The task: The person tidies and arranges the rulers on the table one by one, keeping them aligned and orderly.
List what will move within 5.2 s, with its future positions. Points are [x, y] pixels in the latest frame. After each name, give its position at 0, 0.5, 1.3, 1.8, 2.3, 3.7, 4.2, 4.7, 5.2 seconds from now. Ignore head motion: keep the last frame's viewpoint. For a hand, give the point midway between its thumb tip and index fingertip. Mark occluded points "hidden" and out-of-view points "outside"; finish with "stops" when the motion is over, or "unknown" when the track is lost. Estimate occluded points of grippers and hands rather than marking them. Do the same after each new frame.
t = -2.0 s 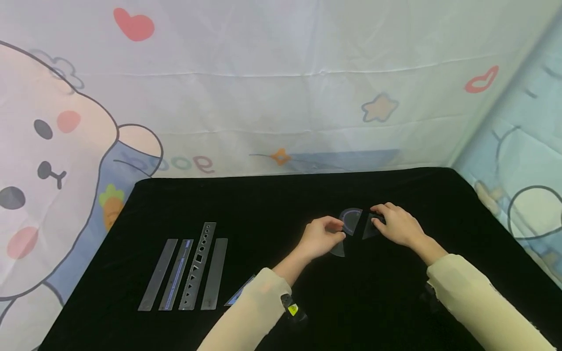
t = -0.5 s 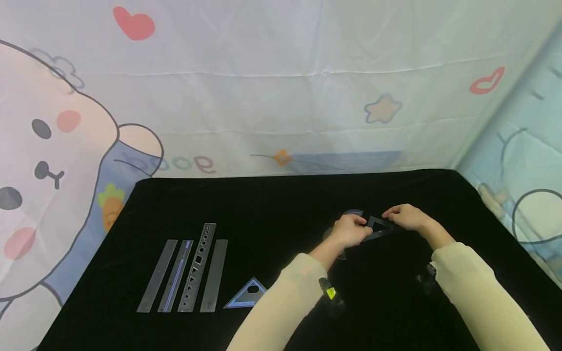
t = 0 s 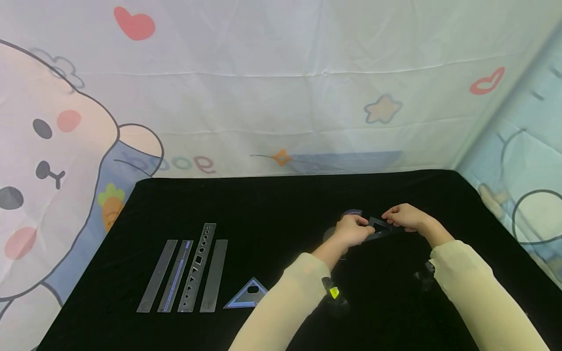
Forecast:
clear triangle ruler: [379, 228] [380, 229] [379, 232] [373, 237] [364, 242] [339, 270] [329, 283] [320, 289] [316, 292]
left hand: [364, 224] [364, 224] [363, 224] [358, 228] [350, 236] [325, 263] [315, 273] [306, 278] [302, 279]
right hand: [376, 213] [375, 216] [375, 220] [370, 226] [364, 231] [342, 258] [332, 269] [323, 274] [318, 275]

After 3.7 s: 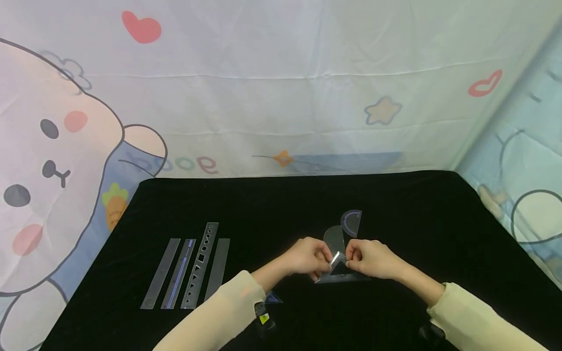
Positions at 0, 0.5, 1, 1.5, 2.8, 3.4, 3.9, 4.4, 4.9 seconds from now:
clear triangle ruler: [340, 269] [330, 282] [321, 288] [317, 290] stops
left hand: [326, 261] [316, 272] [308, 276] [303, 278] [302, 277] [304, 268] [307, 248] [314, 234] [320, 228]
right hand: [342, 257] [333, 268] [324, 272] [319, 274] [316, 273] [317, 264] [326, 242] [337, 232] [337, 230]

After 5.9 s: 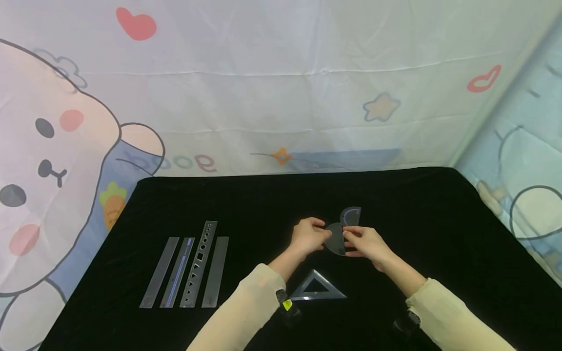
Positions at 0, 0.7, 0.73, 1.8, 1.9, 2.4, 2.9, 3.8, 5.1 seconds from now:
clear protractor: [335, 239] [332, 238] [331, 238] [339, 239] [339, 239] [340, 242] [343, 255] [359, 272] [372, 284]
left hand: [323, 225] [321, 227] [321, 227] [328, 232] [328, 233] [326, 235] [332, 244] [345, 258] [358, 270]
right hand: [338, 227] [336, 228] [336, 228] [341, 231] [342, 231] [338, 233] [340, 243] [354, 257] [366, 267]

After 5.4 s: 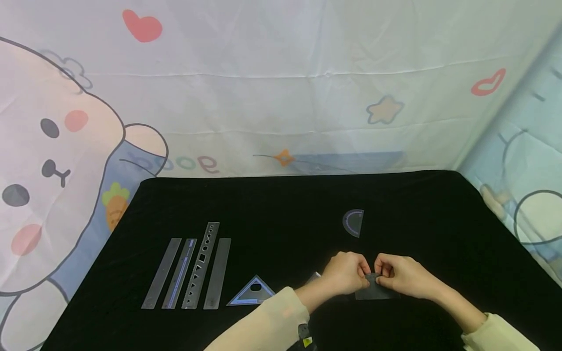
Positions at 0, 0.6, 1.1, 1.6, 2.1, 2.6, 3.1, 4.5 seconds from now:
left hand: [360, 273] [360, 273] [358, 273] [359, 270] [355, 252] [344, 231] [340, 223] [341, 213]
right hand: [369, 271] [369, 272] [367, 271] [368, 262] [368, 242] [369, 226] [366, 219] [357, 212]

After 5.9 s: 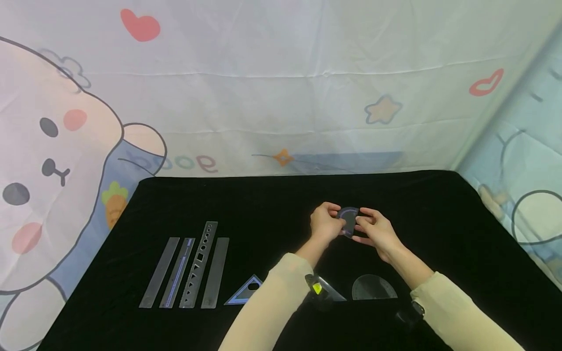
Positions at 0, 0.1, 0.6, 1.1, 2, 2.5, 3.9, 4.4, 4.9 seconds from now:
blue-edged protractor: [349, 220] [349, 221] [350, 229] [352, 233] [357, 236] [363, 249] [394, 265] [409, 273] [419, 279]
left hand: [337, 213] [338, 213] [341, 219] [342, 222] [344, 228] [350, 238] [377, 253] [390, 258] [401, 266]
right hand: [353, 210] [354, 211] [354, 215] [354, 220] [359, 221] [358, 235] [387, 251] [401, 256] [411, 262]

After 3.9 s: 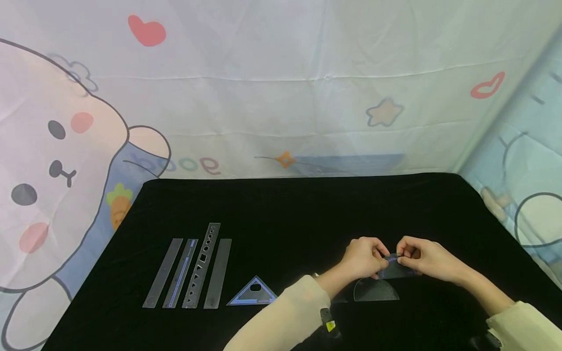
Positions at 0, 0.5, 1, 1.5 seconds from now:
blue-edged protractor: [396, 267] [411, 274] [421, 281] [425, 286]
left hand: [378, 255] [392, 260] [403, 267] [404, 272]
right hand: [389, 253] [403, 258] [413, 264] [414, 270]

